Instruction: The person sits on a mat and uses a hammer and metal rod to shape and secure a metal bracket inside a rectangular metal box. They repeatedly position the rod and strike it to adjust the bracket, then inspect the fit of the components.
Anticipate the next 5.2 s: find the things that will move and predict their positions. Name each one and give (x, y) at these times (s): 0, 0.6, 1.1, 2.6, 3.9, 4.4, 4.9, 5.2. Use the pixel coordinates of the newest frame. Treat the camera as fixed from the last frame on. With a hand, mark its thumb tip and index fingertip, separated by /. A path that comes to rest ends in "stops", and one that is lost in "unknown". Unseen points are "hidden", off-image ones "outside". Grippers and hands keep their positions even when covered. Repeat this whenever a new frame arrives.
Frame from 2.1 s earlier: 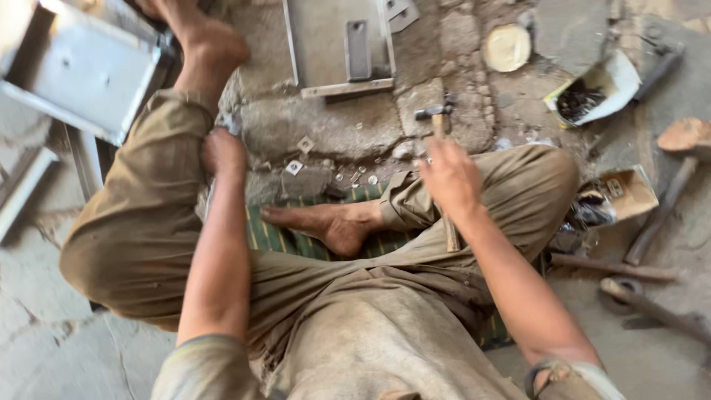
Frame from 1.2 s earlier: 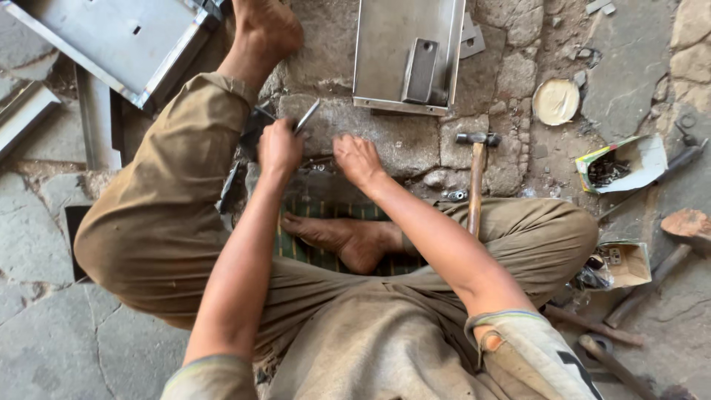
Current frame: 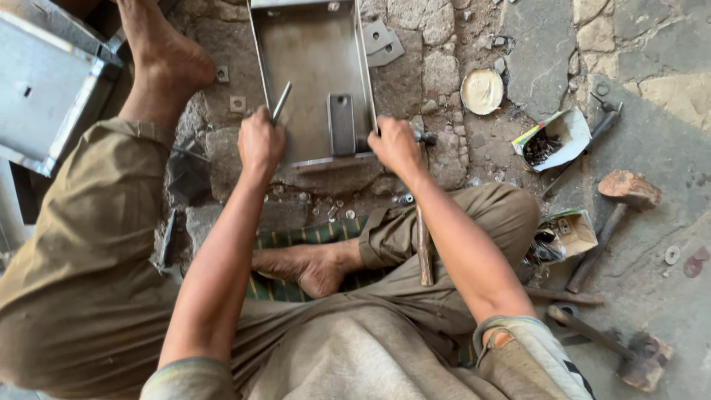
ball-peen hammer with wooden handle: (421, 206) (421, 206) (421, 206) (421, 206) (432, 157) (419, 150) (435, 176) (465, 177)
thin metal rod: (280, 103) (318, 190) (354, 175) (332, 83) (347, 65) (348, 65) outside (409, 59)
shallow rectangular metal box: (313, 83) (322, 156) stops
rectangular metal block with hole: (341, 124) (341, 124) (340, 196) (340, 123) (353, 116) (356, 113) (366, 116) (366, 116)
small dark metal cylinder: (362, 143) (362, 143) (358, 217) (360, 99) hidden hidden hidden hidden
left hand: (275, 125)/(270, 122) (315, 203)/(281, 185) (358, 183)/(333, 181) (346, 101)/(319, 104) (337, 96)/(333, 68) (340, 94)/(334, 68) (409, 29)/(405, 22) (408, 78)/(402, 61)
right hand: (374, 133)/(379, 135) (361, 224)/(368, 197) (367, 203)/(361, 194) (403, 116)/(450, 86) (429, 143)/(422, 130) (419, 143)/(418, 125) (436, 193)/(429, 179) (466, 208)/(464, 191)

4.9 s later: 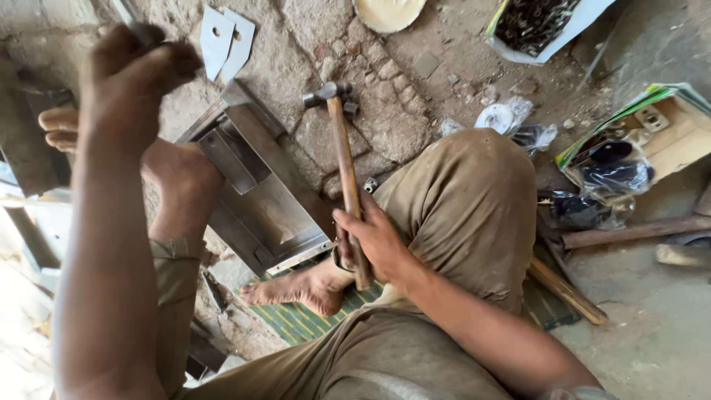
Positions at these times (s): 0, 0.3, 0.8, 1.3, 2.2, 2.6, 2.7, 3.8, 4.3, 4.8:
ball-peen hammer with wooden handle: (348, 178) (386, 161) (388, 153) (377, 156) (387, 157) (377, 166) (377, 167) (558, 115) (371, 123) (410, 108)
thin metal rod: (129, 17) (244, 45) (247, 52) (276, 60) (247, 43) (253, 52) (255, 57) (288, 85) (289, 84) (282, 80)
left hand: (166, 60)/(166, 46) (259, 70)/(241, 53) (257, 77)/(243, 65) (272, 94)/(261, 85) (260, 82)/(245, 76) (264, 92)/(253, 83) (265, 95)/(253, 85) (274, 105)/(269, 102) (272, 104)/(265, 96) (265, 108)/(261, 102)
right hand: (339, 215)/(348, 180) (373, 227)/(379, 192) (379, 217)/(382, 191) (379, 214)/(385, 173) (396, 208)/(402, 164) (380, 212)/(386, 168) (381, 212)/(387, 168) (409, 195)/(402, 178) (385, 178)/(385, 136) (414, 146)/(408, 109)

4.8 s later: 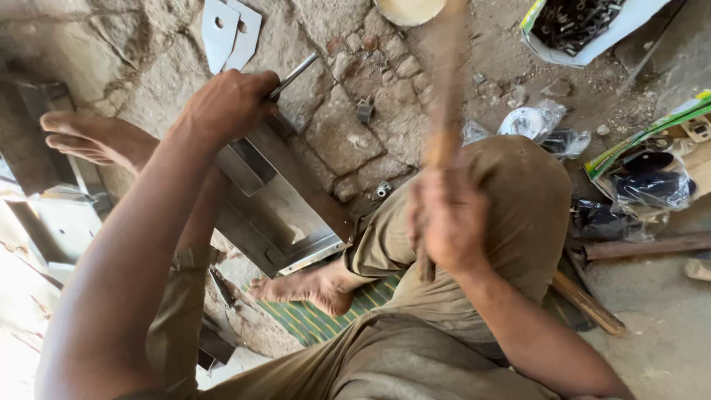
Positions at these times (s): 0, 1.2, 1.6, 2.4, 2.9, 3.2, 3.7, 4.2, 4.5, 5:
ball-peen hammer with wooden handle: (442, 128) (410, 125) (394, 142) (413, 151) (624, 346) (617, 365) (520, 319) (501, 321) (482, 335) (482, 335)
thin metal rod: (291, 78) (289, 60) (295, 72) (267, 171) (312, 161) (312, 152) (308, 163) (286, 205) (240, 191) (150, 163)
shallow rectangular metal box: (270, 192) (270, 192) (270, 192) (270, 192) (258, 191) (255, 181) (255, 188) (216, 169) (185, 108) (169, 103)
rectangular metal block with hole: (247, 166) (247, 166) (247, 166) (247, 166) (247, 166) (247, 166) (247, 166) (247, 166) (247, 166) (218, 136)
left hand: (273, 108)/(269, 101) (283, 89)/(275, 82) (284, 99)/(273, 92) (283, 185)/(258, 180) (300, 177)/(297, 167) (295, 163)/(303, 160) (301, 173)/(290, 162) (253, 203)/(262, 184) (179, 169)/(180, 161) (157, 167)/(136, 162)
right hand: (442, 165)/(435, 123) (422, 175)/(427, 123) (401, 182)/(400, 135) (425, 212)/(424, 154) outside/(647, 392) outside/(623, 392) (521, 380)/(522, 361) (482, 379)/(510, 364) (445, 337)/(463, 315) (252, 164)/(245, 162)

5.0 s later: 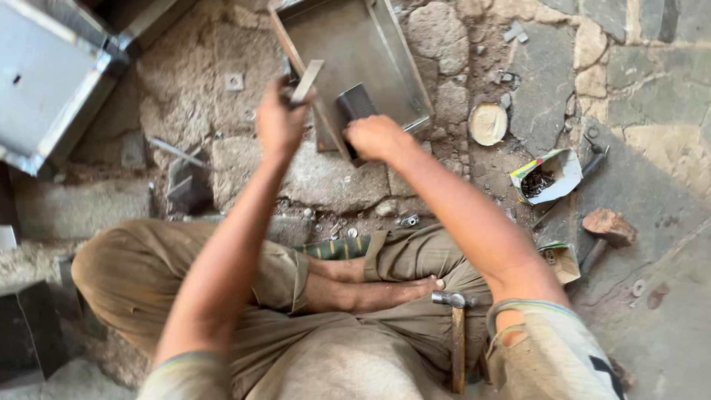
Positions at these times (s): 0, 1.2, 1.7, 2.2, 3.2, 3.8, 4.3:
ball-peen hammer with wooden handle: (458, 344) (458, 344) (458, 344) (458, 344) (540, 330) (467, 231) (475, 214)
thin metal rod: (306, 83) (375, 128) (398, 130) (378, 161) (545, 273) (489, 130) hidden
rectangular metal block with hole: (357, 109) (349, 115) (384, 112) (368, 127) (374, 129) stops
left hand: (313, 91)/(287, 72) (368, 137)/(331, 115) (389, 134)/(365, 111) (370, 164)/(351, 151) (483, 257)/(507, 225) (457, 153)/(462, 143) (389, 169)/(392, 156)
right hand: (363, 144)/(351, 139) (410, 141)/(394, 134) (394, 173)/(411, 148) (392, 179)/(398, 154) (546, 365)/(538, 341) (490, 234)/(478, 228) (487, 223)/(485, 201)

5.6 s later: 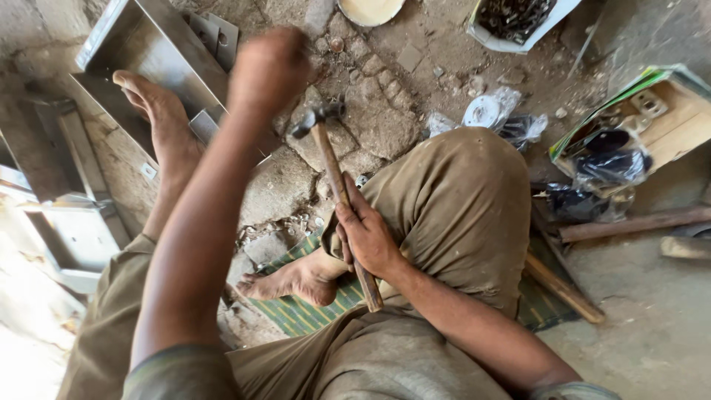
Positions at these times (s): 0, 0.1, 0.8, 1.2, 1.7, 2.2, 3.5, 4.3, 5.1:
ball-peen hammer with wooden handle: (340, 200) (340, 195) (379, 185) (433, 202) (430, 201) (417, 199) (458, 134) (364, 224) (353, 233)
thin metal rod: (314, 24) (311, 29) (275, 70) (288, 75) (295, 80) (301, 88) (313, 102) (290, 55) (241, 179)
shallow rectangular metal box: (172, 87) (172, 87) (172, 87) (172, 87) (172, 87) (172, 87) (172, 87) (172, 87) (187, 111)
left hand: (302, 47)/(301, 42) (268, 43)/(266, 37) (282, 97)/(268, 83) (289, 109)/(275, 91) (291, 115)/(282, 98) (295, 117)/(288, 104) (296, 130)/(292, 124) (307, 68)/(299, 59) (232, 200)/(230, 194)
right hand: (340, 208)/(344, 175) (340, 204)/(344, 170) (375, 210)/(380, 161) (429, 236)/(447, 188) (430, 234)/(444, 186) (416, 225)/(422, 179) (426, 173)/(428, 132) (361, 236)/(355, 202) (263, 170)/(284, 154)

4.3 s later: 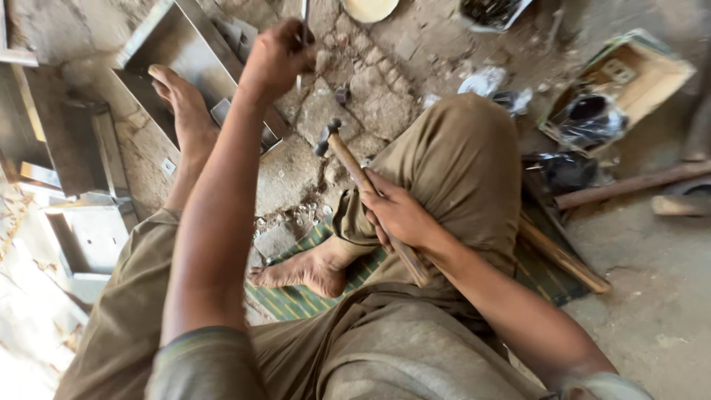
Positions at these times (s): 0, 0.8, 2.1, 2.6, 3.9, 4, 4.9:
ball-peen hammer with wooden handle: (369, 194) (359, 208) (359, 208) (359, 208) (361, 175) (334, 147) (296, 127)
thin metal rod: (303, 33) (255, 160) (253, 172) (192, 127) (196, 93) (203, 87) (205, 73)
shallow rectangular metal box: (200, 80) (207, 102) (250, 160) (246, 164) stops
rectangular metal block with hole: (231, 120) (231, 120) (267, 186) (226, 137) (232, 127) stops
small dark metal cylinder: hidden hidden (317, 183) (226, 121) hidden hidden hidden
left hand: (318, 44)/(310, 38) (246, 181)/(244, 176) (266, 180)/(251, 189) (205, 133)/(203, 141) (220, 115)/(171, 102) (217, 115)/(177, 97) (210, 110)/(197, 87)
right hand: (367, 195)/(361, 169) (276, 146)/(295, 132) (326, 189)/(314, 173) (238, 131)/(222, 112) (350, 175)/(347, 136) (325, 149)/(331, 106) (290, 122)/(293, 96)

